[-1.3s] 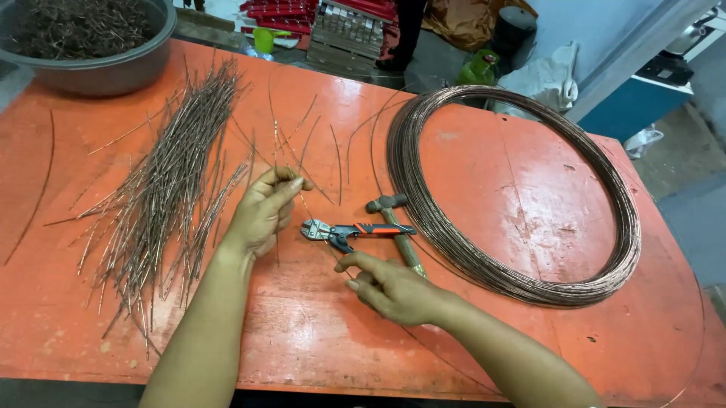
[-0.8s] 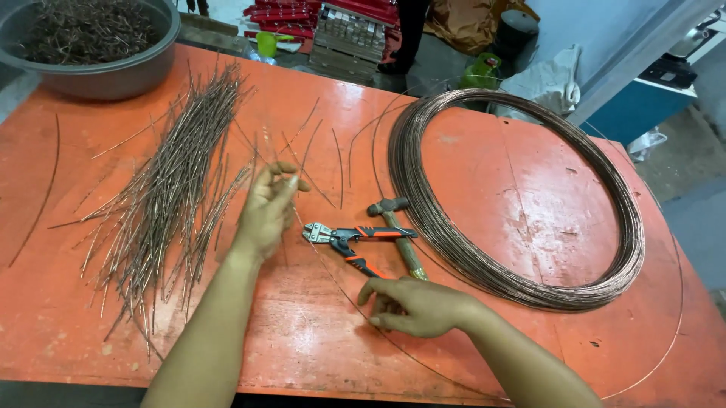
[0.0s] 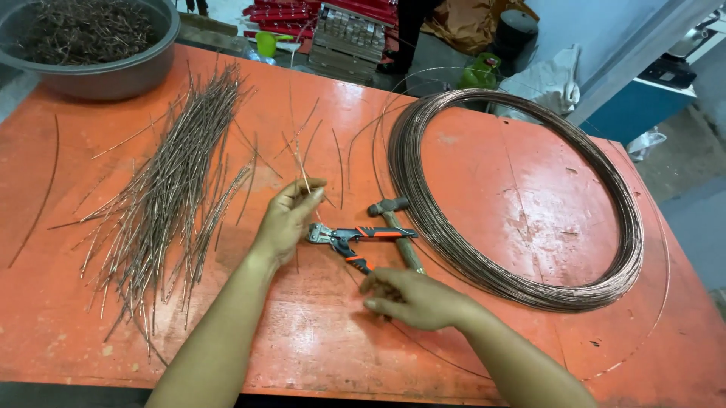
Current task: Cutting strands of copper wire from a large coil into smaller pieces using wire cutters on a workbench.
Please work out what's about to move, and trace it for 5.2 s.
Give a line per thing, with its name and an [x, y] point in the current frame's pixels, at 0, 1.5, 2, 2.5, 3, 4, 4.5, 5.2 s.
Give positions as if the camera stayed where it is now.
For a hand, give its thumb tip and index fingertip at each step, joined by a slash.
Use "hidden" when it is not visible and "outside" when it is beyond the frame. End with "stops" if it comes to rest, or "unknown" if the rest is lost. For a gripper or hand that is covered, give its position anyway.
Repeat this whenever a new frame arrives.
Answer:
small hammer: [402, 239] [402, 239] [402, 239] [402, 239] [402, 239] [392, 216] [396, 229] [398, 238]
long copper wire strand: [335, 252] [333, 236] [332, 236] [324, 249] [314, 259] [310, 259] [313, 263] [324, 263]
left hand: [322, 196]/[322, 182] [322, 206]/[322, 190] [326, 213]/[323, 205] [318, 210]/[316, 206] [302, 201]/[306, 198] [294, 188]/[300, 182] [298, 190]/[304, 183] [312, 199]/[318, 200]
right hand: [370, 303]/[361, 294] [355, 277]/[349, 275] [342, 264]/[349, 265] [335, 275]/[341, 275] [327, 308]/[340, 303] [377, 248]/[397, 230] [395, 258]/[411, 245] [388, 247]/[408, 245]

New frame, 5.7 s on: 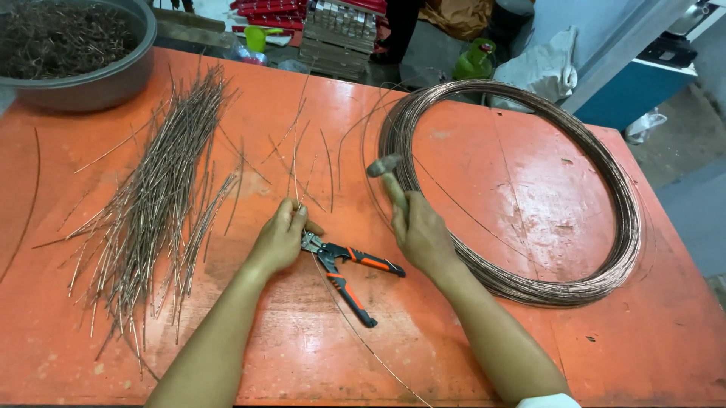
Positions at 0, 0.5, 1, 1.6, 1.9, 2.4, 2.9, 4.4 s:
small hammer: [397, 197] [402, 204] [388, 216] [375, 221] stops
long copper wire strand: [321, 278] [323, 275] [325, 283] [320, 253] [301, 258] [295, 261] [297, 269] [287, 271]
left hand: [305, 211]/[309, 217] [304, 206]/[309, 210] [307, 209]/[312, 209] [324, 217]/[324, 209] [277, 190]/[282, 184] [273, 190]/[281, 181] [273, 191]/[288, 188] [257, 185]/[271, 187]
right hand: [397, 209]/[403, 202] [396, 214]/[398, 225] [390, 228]/[399, 225] [323, 271]/[320, 264] [331, 316]/[335, 311] [314, 322]/[332, 320] [316, 329]/[336, 325] [318, 328]/[337, 325]

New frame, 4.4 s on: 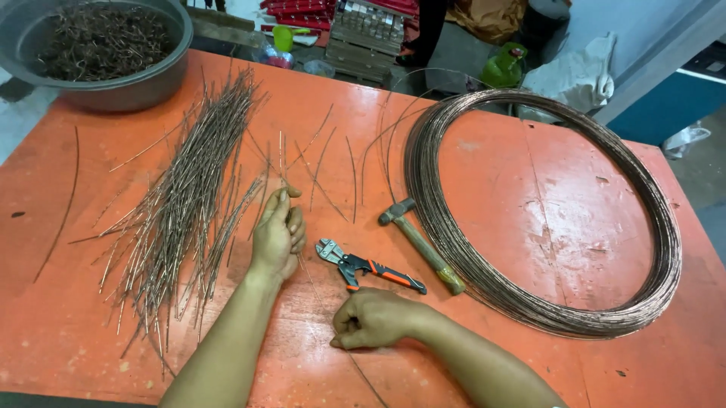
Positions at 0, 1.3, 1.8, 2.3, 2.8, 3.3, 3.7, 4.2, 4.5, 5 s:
orange and black wire cutters: [353, 265] [357, 256] [357, 263] [358, 265] [352, 262] [337, 270] [333, 271] [327, 274] [325, 276] [332, 271]
long copper wire strand: [309, 283] [300, 284] [303, 291] [305, 299] [307, 302] [305, 305] [303, 309] [303, 308] [302, 307] [310, 303]
short copper wire pieces: [281, 164] [275, 169] [277, 169] [278, 171] [277, 172] [275, 173] stops
left hand: [284, 195]/[298, 196] [277, 192]/[288, 193] [277, 193]/[288, 194] [277, 193]/[290, 193] [278, 193]/[289, 193] [273, 191]/[287, 192] [272, 190]/[283, 190] [273, 190]/[284, 190] [273, 190]/[284, 189] [268, 190]/[281, 182]
right hand: [336, 343]/[356, 342] [368, 272]/[381, 258] [384, 281]/[393, 272] [377, 275]/[371, 252] [377, 279]/[376, 255] [371, 280]/[364, 260] [370, 279]/[363, 262] [359, 284]/[352, 262] [361, 288]/[351, 259] [367, 281]/[359, 261]

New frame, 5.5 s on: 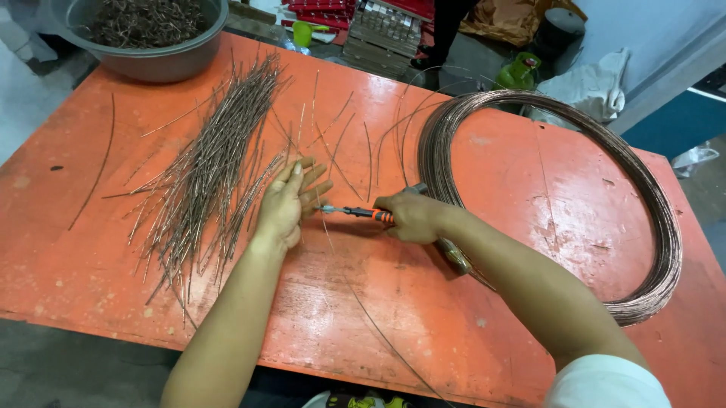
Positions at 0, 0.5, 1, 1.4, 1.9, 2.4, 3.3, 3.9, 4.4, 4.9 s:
orange and black wire cutters: [361, 212] [368, 171] [368, 180] [361, 194] [363, 197] [365, 199] [365, 213] [367, 218] [365, 234] [353, 237]
long copper wire strand: [336, 255] [364, 237] [350, 264] [336, 283] [331, 289] [331, 297] [318, 268] [317, 278] [319, 277] [324, 280]
short copper wire pieces: [299, 153] [323, 207] [329, 215] [317, 227] [317, 233] [318, 234] [284, 165] [278, 169] [277, 163] [287, 160]
left hand: [299, 167]/[309, 159] [325, 217]/[338, 208] [333, 229]/[345, 221] [321, 243]/[333, 235] [321, 247]/[334, 238] [321, 249]/[334, 240] [285, 180]/[297, 171] [278, 182]/[290, 173] [279, 176]/[290, 166] [288, 171]/[298, 163]
right hand: [386, 234]/[377, 214] [382, 202]/[382, 176] [385, 207]/[385, 192] [379, 218]/[374, 195] [380, 219]/[375, 202] [382, 221]/[385, 215] [385, 236]/[385, 221] [386, 243]/[385, 223] [391, 252]/[383, 234] [380, 249]/[369, 233]

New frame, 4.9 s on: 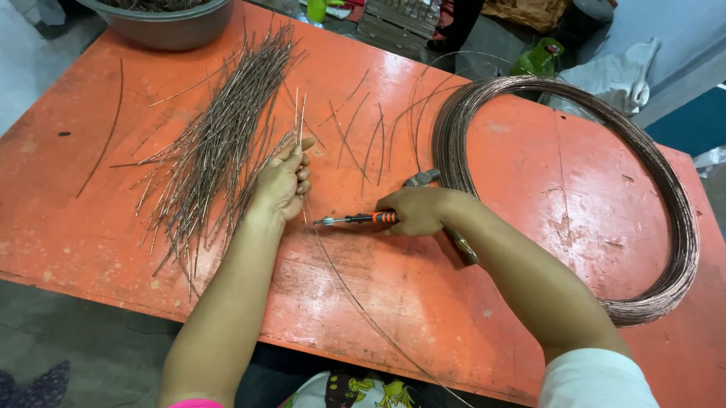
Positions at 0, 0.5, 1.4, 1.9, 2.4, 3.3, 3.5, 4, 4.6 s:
orange and black wire cutters: [362, 219] [365, 218] [383, 175] [391, 152] [383, 166] [376, 183] [377, 194] stops
long copper wire strand: [330, 261] [336, 259] [370, 222] [371, 245] [350, 277] [337, 288] [328, 275] [335, 245] [331, 244]
short copper wire pieces: [298, 136] [309, 133] [310, 167] [345, 186] [336, 201] [328, 214] [302, 186] [293, 122] [292, 131]
left hand: [298, 148]/[309, 141] [309, 143]/[320, 136] [310, 173]/[318, 165] [350, 198]/[362, 189] [336, 212]/[349, 205] [326, 224]/[340, 220] [302, 199]/[314, 194] [293, 134]/[306, 129] [294, 144]/[307, 138]
right hand: [388, 233]/[378, 216] [388, 235]/[380, 217] [397, 198]/[398, 180] [405, 180]/[407, 170] [397, 191]/[394, 176] [390, 212]/[394, 205] [392, 219]/[394, 208] stops

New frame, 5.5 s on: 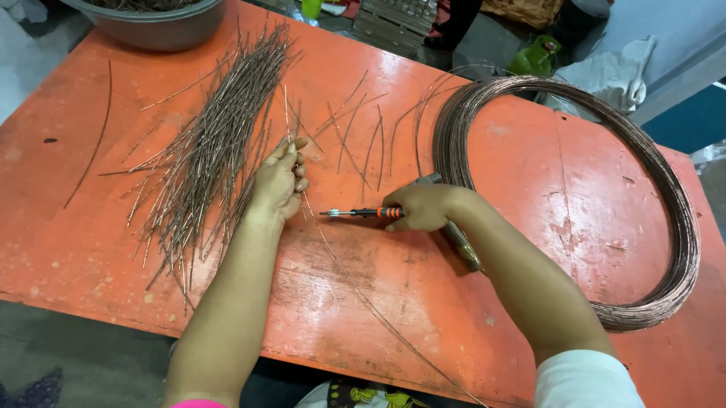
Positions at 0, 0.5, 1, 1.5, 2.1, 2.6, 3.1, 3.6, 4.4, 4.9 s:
orange and black wire cutters: [365, 212] [354, 215] [351, 216] [384, 180] [387, 141] [398, 153] [400, 163] [402, 170] [401, 197] [407, 237]
long copper wire strand: [334, 257] [332, 258] [333, 261] [368, 229] [395, 219] [386, 237] [386, 253] [389, 261] [398, 263] [391, 247]
short copper wire pieces: [289, 136] [289, 136] [292, 135] [301, 143] [355, 177] [360, 190] [362, 197] [365, 200] [365, 192] [356, 189]
left hand: [291, 149]/[303, 141] [290, 148]/[302, 140] [292, 147]/[304, 140] [302, 151]/[312, 145] [357, 181]/[370, 175] [364, 198]/[378, 196] [367, 208]/[382, 207] [369, 213]/[383, 213] [367, 205]/[382, 206] [357, 195]/[370, 196]
right hand: [388, 230]/[383, 214] [379, 231]/[374, 219] [379, 236]/[371, 218] [408, 206]/[401, 183] [404, 170]/[402, 144] [412, 177]/[407, 157] [417, 185]/[413, 174] [417, 195]/[420, 189] [410, 219]/[419, 200] [410, 264]/[419, 237]

